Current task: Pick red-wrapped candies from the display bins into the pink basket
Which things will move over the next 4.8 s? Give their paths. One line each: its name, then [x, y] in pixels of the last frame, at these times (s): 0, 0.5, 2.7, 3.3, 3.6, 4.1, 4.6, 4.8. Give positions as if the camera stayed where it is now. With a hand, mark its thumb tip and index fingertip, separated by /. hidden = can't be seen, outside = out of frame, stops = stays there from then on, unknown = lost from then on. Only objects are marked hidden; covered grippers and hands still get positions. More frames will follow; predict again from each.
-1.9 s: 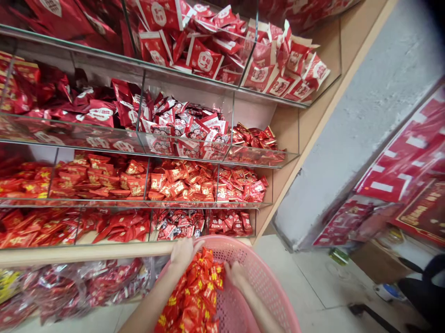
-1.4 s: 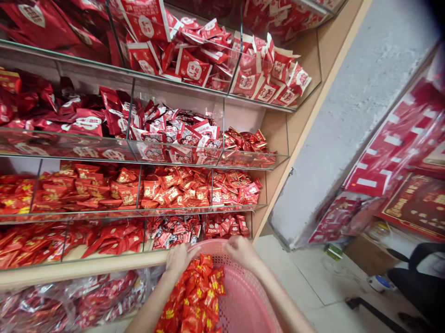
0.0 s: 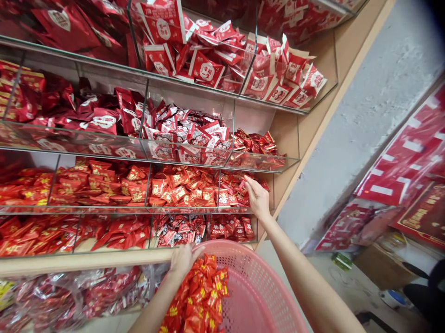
pink plastic basket: [233, 294] [226, 316] [232, 310] [233, 304] [234, 306] [233, 307] [234, 313] [229, 317]
red and white candy packets: [244, 186] [231, 245] [239, 293] stops
red and white candy packets: hidden hidden hidden hidden hidden [252, 187] [265, 190] [246, 234]
right hand: [246, 185]/[243, 177] [240, 238]/[233, 230] [240, 274]/[246, 276] [235, 193]/[249, 187] [242, 194]/[251, 186] [248, 189]/[254, 183] [263, 189]/[268, 185] [250, 233]/[249, 223]

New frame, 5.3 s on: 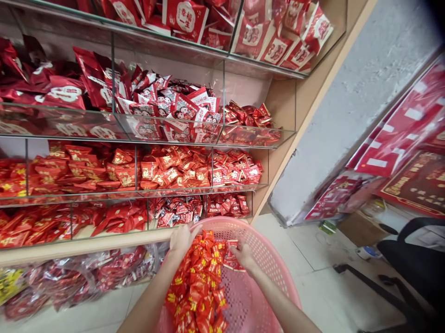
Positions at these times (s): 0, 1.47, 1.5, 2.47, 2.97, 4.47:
pink plastic basket: [227, 281] [228, 278] [228, 278] [209, 271] [215, 264] [208, 253]
red and white candy packets: [233, 251] [211, 249] stops
left hand: [200, 226]/[191, 223] [176, 255]/[180, 246] [171, 257]/[179, 251] unknown
right hand: [230, 244]/[232, 243] [269, 256]/[265, 251] [269, 256]/[264, 251] [248, 246]/[241, 246] [248, 238]/[246, 237] [213, 162]/[217, 152]

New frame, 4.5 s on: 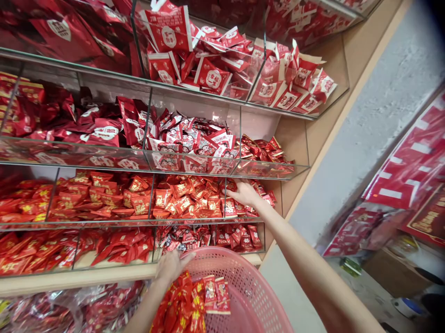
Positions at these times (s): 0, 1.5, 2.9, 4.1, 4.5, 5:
pink plastic basket: [219, 298] [222, 318] [220, 322] [230, 309] [226, 310] [226, 311]
red and white candy packets: hidden [227, 266] [215, 286] stops
right hand: [227, 191]/[230, 180] [228, 269]/[229, 261] [222, 278]/[224, 283] [225, 206]/[237, 198] [226, 206]/[236, 199] [230, 202]/[236, 195]

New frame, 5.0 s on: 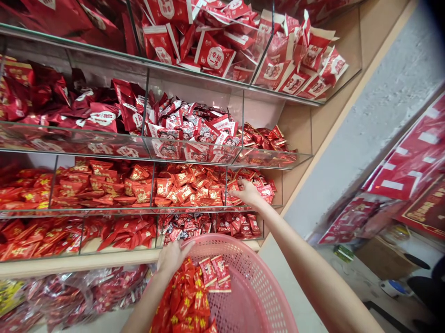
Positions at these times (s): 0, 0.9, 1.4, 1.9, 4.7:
pink plastic basket: [225, 290] [226, 301] [221, 304] [221, 307] [225, 294]
red and white candy packets: hidden [254, 195] [244, 239] [235, 279] [234, 279]
right hand: [230, 191]/[235, 185] [253, 189]/[248, 189] unknown

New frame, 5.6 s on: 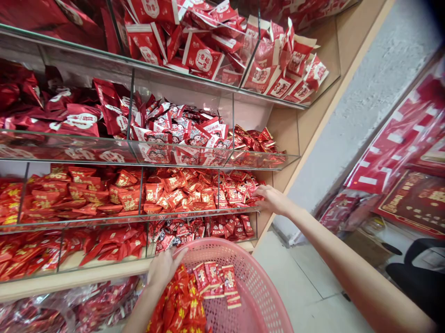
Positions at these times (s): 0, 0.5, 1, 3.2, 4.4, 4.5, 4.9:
pink plastic basket: [220, 292] [219, 292] [220, 291] [216, 309] stops
red and white candy packets: hidden hidden [259, 193] hidden [217, 306] stops

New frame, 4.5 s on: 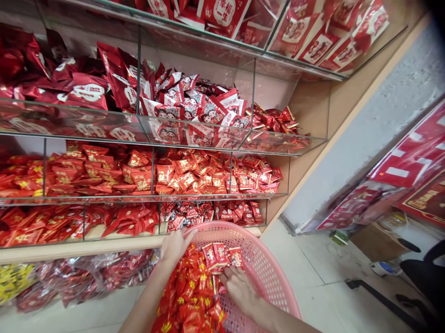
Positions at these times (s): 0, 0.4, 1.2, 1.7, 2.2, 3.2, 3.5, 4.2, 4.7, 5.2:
pink plastic basket: [225, 283] [226, 282] [228, 278] [228, 277] [229, 277] [228, 276] [228, 273] [228, 274] [227, 269] [227, 273]
red and white candy packets: hidden hidden hidden hidden hidden hidden hidden hidden [254, 179] [228, 239]
right hand: [229, 286]/[219, 278] [218, 290]/[214, 269] [231, 228]/[231, 216] [237, 181]/[250, 166] [245, 181]/[247, 170] [254, 178]/[255, 165] [250, 179]/[249, 167] [242, 189]/[241, 171] [247, 185]/[250, 170] [225, 243]/[227, 231]

